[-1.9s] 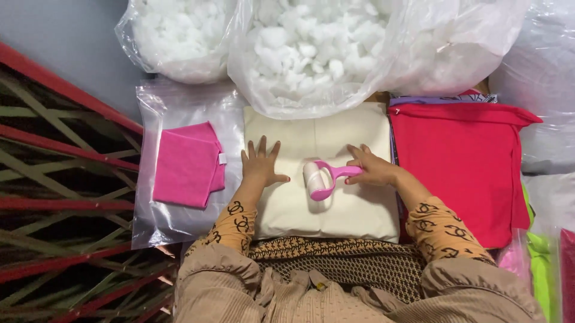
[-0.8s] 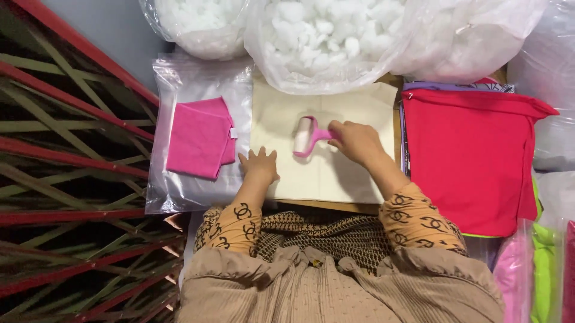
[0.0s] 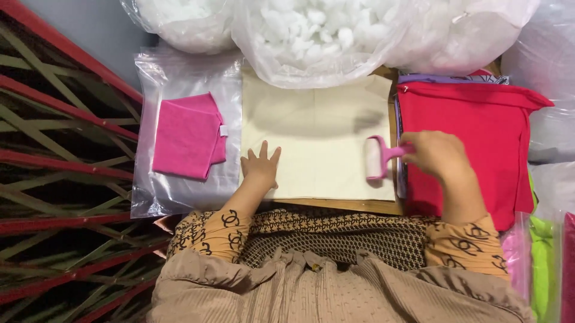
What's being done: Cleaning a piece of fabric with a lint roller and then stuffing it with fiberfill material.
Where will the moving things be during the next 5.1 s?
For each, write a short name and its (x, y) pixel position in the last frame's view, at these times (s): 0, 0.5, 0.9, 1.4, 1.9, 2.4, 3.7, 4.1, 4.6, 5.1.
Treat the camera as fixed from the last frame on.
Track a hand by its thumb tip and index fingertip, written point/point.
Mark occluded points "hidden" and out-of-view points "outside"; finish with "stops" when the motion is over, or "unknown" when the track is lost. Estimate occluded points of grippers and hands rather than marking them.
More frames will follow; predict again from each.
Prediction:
pink lint roller: (381, 157) (341, 176) (328, 173) (347, 158) (379, 155) (392, 142) (382, 152) (382, 174) (346, 192) (326, 184)
left hand: (274, 186)/(276, 149) (282, 186)/(277, 147) (279, 188)/(274, 149) (282, 178)/(273, 143) (276, 168)/(266, 131) (275, 168)/(267, 129) (297, 186)/(294, 144) (297, 189)/(295, 146) (294, 187)/(293, 147) (291, 184)/(288, 142)
right hand: (407, 159)/(402, 145) (369, 180)/(363, 165) (356, 181)/(353, 167) (376, 162)/(372, 147) (401, 154)/(400, 143) (419, 142)/(415, 133) (409, 159)/(409, 146) (410, 181)/(407, 169) (371, 197)/(369, 185) (350, 189)/(348, 176)

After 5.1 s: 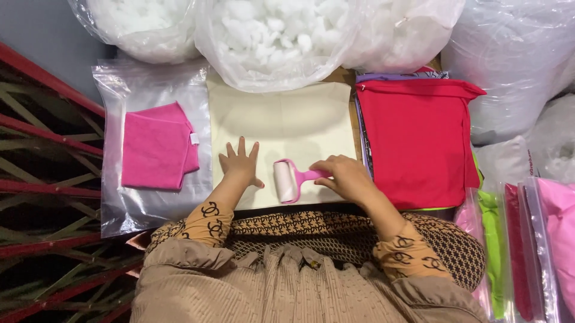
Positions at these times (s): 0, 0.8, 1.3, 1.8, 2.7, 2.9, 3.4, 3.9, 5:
pink lint roller: (294, 179) (311, 144) (280, 131) (324, 130) (281, 143) (331, 144) (296, 123) (278, 114) (331, 103)
left hand: (261, 184)/(255, 143) (251, 177)/(242, 136) (254, 172)/(242, 135) (254, 168)/(246, 137) (251, 170)/(241, 141) (249, 173)/(238, 141) (251, 159)/(237, 130) (254, 164)/(238, 130) (252, 167)/(240, 129)
right hand: (316, 182)/(314, 170) (336, 147)/(333, 135) (303, 131)/(299, 121) (355, 143)/(351, 130) (301, 146)/(300, 136) (357, 146)/(356, 135) (321, 125)/(319, 114) (303, 108)/(307, 100) (357, 103)/(355, 92)

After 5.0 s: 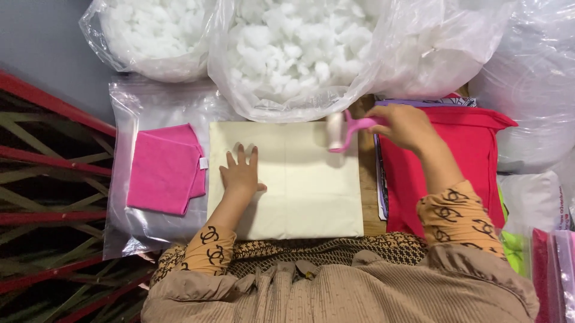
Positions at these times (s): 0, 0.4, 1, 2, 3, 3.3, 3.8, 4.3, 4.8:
pink lint roller: (345, 129) (360, 127) (344, 167) (353, 185) (318, 159) (293, 205) (333, 185) (339, 160) (320, 151)
cream fabric cover: (286, 179) (286, 179) (286, 179) (300, 187) (302, 176) (302, 176) (312, 177) (312, 182) (303, 184)
folded pink cloth: (165, 170) (165, 170) (165, 170) (165, 170) (165, 170) (165, 170) (171, 182) (159, 183) (159, 183)
left hand: (264, 187)/(253, 149) (268, 202)/(263, 162) (268, 203)/(263, 163) (310, 198)/(311, 168) (276, 176)/(262, 165) (281, 163)/(273, 146) (246, 155)/(234, 148) (241, 156)/(231, 152) (230, 159)/(233, 147)
right hand: (372, 131)/(370, 119) (385, 130)/(384, 118) (369, 170)/(368, 158) (383, 215)/(378, 201) (342, 174)/(333, 166) (320, 211)/(307, 210) (368, 192)/(357, 190) (373, 171)/(363, 165) (345, 167)/(344, 154)

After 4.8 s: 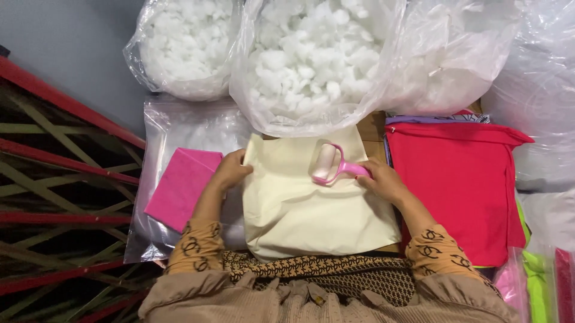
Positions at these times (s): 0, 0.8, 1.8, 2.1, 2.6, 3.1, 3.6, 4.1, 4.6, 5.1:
pink lint roller: (333, 165) (307, 174) (372, 172) (305, 182) (321, 184) (366, 178) (323, 209) (335, 189) (339, 166) (322, 158)
cream fabric cover: (316, 196) (288, 187) (290, 186) (290, 186) (290, 186) (293, 189) (296, 193) (299, 196) (295, 190) (294, 186)
left hand: (249, 170)/(252, 159) (266, 211)/(256, 191) (279, 218)/(267, 178) (285, 215)/(270, 176) (284, 217)/(271, 177) (281, 198)/(270, 178) (289, 211)/(276, 204) (285, 172)/(270, 159) (259, 153)/(256, 148) (259, 184)/(251, 161)
right hand: (358, 181)/(357, 168) (331, 176)/(329, 160) (396, 172)/(393, 160) (329, 179)/(323, 169) (346, 183)/(343, 170) (394, 184)/(393, 171) (353, 207)/(344, 199) (362, 194)/(357, 187) (368, 176)/(367, 165) (349, 166)/(349, 153)

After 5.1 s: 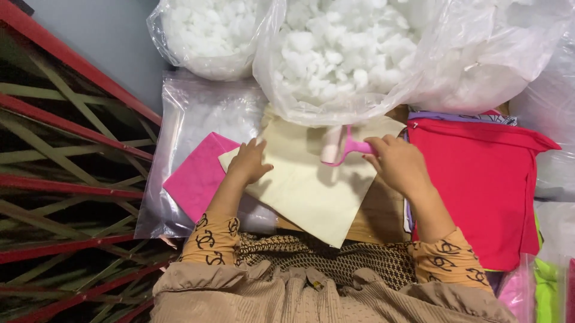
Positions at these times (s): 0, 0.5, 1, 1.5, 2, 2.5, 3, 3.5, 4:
pink lint roller: (341, 145) (370, 174) (333, 189) (295, 191) (306, 187) (352, 210) (369, 226) (329, 207) (323, 196)
left hand: (271, 167)/(264, 143) (271, 191)/(268, 156) (269, 184)/(268, 154) (269, 181)/(270, 154) (268, 179)/(270, 155) (285, 180)/(285, 158) (292, 188)/(291, 162) (272, 175)/(286, 158) (286, 182)/(288, 158)
right hand: (368, 157)/(369, 143) (390, 179)/(383, 169) (352, 201)/(349, 186) (314, 203)/(311, 192) (326, 203)/(324, 188) (372, 225)/(371, 212) (391, 239)/(389, 226) (351, 221)/(347, 207) (341, 209)/(340, 197)

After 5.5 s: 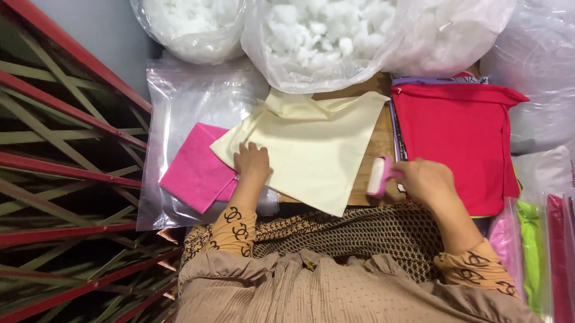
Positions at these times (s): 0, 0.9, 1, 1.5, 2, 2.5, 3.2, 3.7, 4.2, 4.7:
pink lint roller: (383, 176) (341, 160) (348, 167) (349, 179) (353, 136) (347, 142) (393, 154) (383, 135) (335, 142) (296, 154)
cream fabric cover: (304, 147) (304, 147) (304, 147) (314, 176) (312, 146) (314, 150) (297, 160) stops
left hand: (268, 170)/(262, 153) (298, 177)/(290, 147) (297, 182)/(291, 151) (288, 159)/(287, 143) (275, 106)/(271, 107) (290, 179)/(279, 142) (289, 191)/(268, 161) (293, 196)/(269, 158) (289, 200)/(261, 163) (286, 211)/(263, 173)
right hand: (399, 180)/(395, 171) (363, 169)/(358, 154) (373, 179)/(369, 168) (379, 184)/(369, 174) (380, 145)/(376, 134) (372, 149)/(367, 136) (414, 155)/(404, 147) (405, 131)/(400, 125) (360, 132)/(352, 131) (316, 145)/(308, 141)

